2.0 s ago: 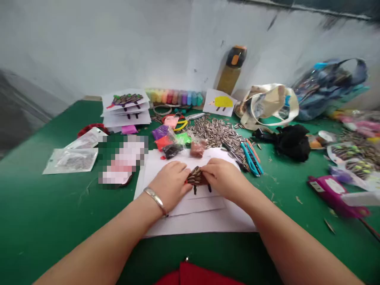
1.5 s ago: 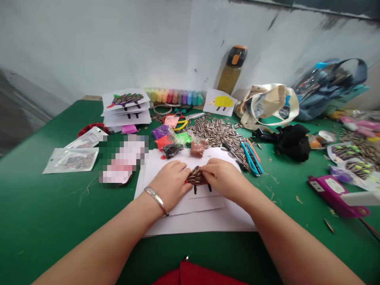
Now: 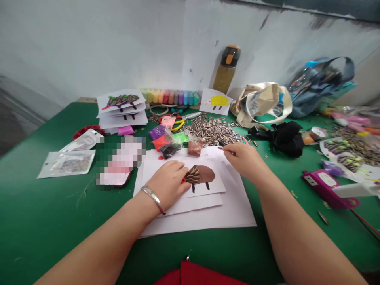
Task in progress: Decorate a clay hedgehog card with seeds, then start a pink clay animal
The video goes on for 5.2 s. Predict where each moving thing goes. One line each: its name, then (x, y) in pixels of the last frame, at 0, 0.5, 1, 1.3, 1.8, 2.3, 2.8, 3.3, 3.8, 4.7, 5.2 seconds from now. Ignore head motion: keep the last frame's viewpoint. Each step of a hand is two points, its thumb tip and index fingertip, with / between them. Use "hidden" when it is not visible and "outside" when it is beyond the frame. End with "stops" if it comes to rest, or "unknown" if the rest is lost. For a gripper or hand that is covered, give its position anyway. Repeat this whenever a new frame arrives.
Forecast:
striped sunflower seed: hidden hidden hidden hidden hidden (219, 146) (219, 148) (203, 161) (198, 167) stops
right hand: (228, 152)/(222, 156) (226, 150)/(219, 150) (224, 151)/(221, 154) (227, 152)/(222, 153) (225, 151)/(220, 149) (222, 148)/(218, 151) (223, 150)/(219, 149) (208, 161)/(204, 163) (204, 163)/(198, 165) (202, 164)/(199, 169) (201, 166)/(197, 168)

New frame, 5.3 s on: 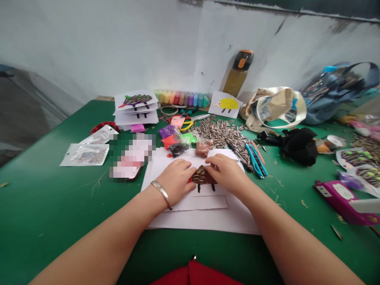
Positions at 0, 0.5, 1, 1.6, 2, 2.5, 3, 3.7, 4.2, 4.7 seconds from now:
striped sunflower seed: hidden hidden hidden hidden (232, 159) (215, 166) (207, 168) stops
left hand: (195, 183)/(195, 178) (195, 183)/(197, 175) (196, 184)/(200, 170) (196, 183)/(199, 171) (196, 183)/(198, 172) stops
right hand: (208, 166)/(205, 165) (211, 165)/(210, 171) (210, 164)/(208, 170) (223, 158)/(219, 161) (238, 160)/(234, 165) (220, 163)/(215, 168) (215, 168)/(210, 170) (212, 166)/(208, 169) stops

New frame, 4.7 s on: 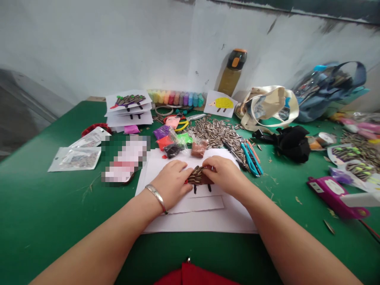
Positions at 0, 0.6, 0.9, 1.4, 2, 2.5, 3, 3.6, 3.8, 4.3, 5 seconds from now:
striped sunflower seed: hidden hidden hidden hidden hidden (215, 150) (206, 171) (203, 173) stops
right hand: (207, 168)/(205, 171) (209, 169)/(208, 175) (210, 169)/(208, 175) (222, 153)/(211, 150) (215, 153)/(212, 155) (220, 152)/(216, 154) (215, 171)/(209, 175) (211, 171)/(207, 175) (209, 173)/(206, 178) (207, 175)/(206, 178) (208, 173)/(209, 179)

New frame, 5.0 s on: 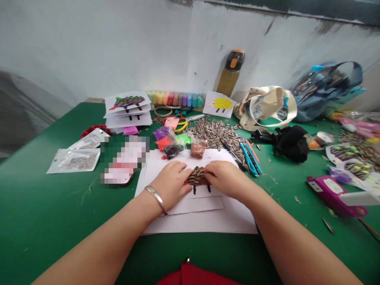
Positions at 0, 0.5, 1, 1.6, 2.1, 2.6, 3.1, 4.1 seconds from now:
striped sunflower seed: hidden hidden hidden (218, 151) (214, 153) (207, 154) (211, 149) (202, 172)
right hand: (207, 173)/(209, 180) (225, 153)/(218, 152) (223, 156)/(216, 154) (223, 150)/(217, 152) (221, 155)/(215, 153) (213, 155)/(208, 153) (217, 151)/(212, 149) (209, 170)/(206, 175)

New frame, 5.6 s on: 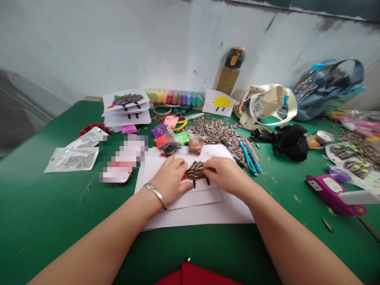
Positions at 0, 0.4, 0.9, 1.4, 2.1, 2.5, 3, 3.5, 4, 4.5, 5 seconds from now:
striped sunflower seed: hidden hidden hidden (219, 142) (204, 174) (200, 175) stops
right hand: (207, 170)/(206, 175) (223, 148)/(216, 141) (223, 145)/(217, 141) (221, 145)/(217, 141) (211, 172)/(204, 175) (207, 176)/(203, 180) (205, 176)/(202, 179) (206, 176)/(204, 181) (204, 177)/(201, 182) (207, 176)/(208, 182) (206, 176)/(207, 182)

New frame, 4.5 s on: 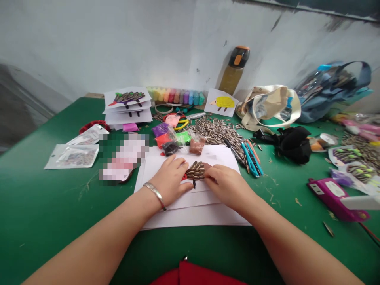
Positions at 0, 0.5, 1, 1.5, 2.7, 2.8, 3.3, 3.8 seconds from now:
black pen-shaped craft tool: (233, 154) (233, 154) (233, 154) (233, 154) (233, 150) (233, 150) (252, 149) (247, 142)
right hand: (208, 177)/(209, 183) (207, 176)/(207, 183) (211, 168)/(204, 169) (212, 167)/(203, 164) (239, 158)/(241, 164) (240, 160)/(241, 164) (257, 158)/(260, 164) (241, 158)/(229, 150)

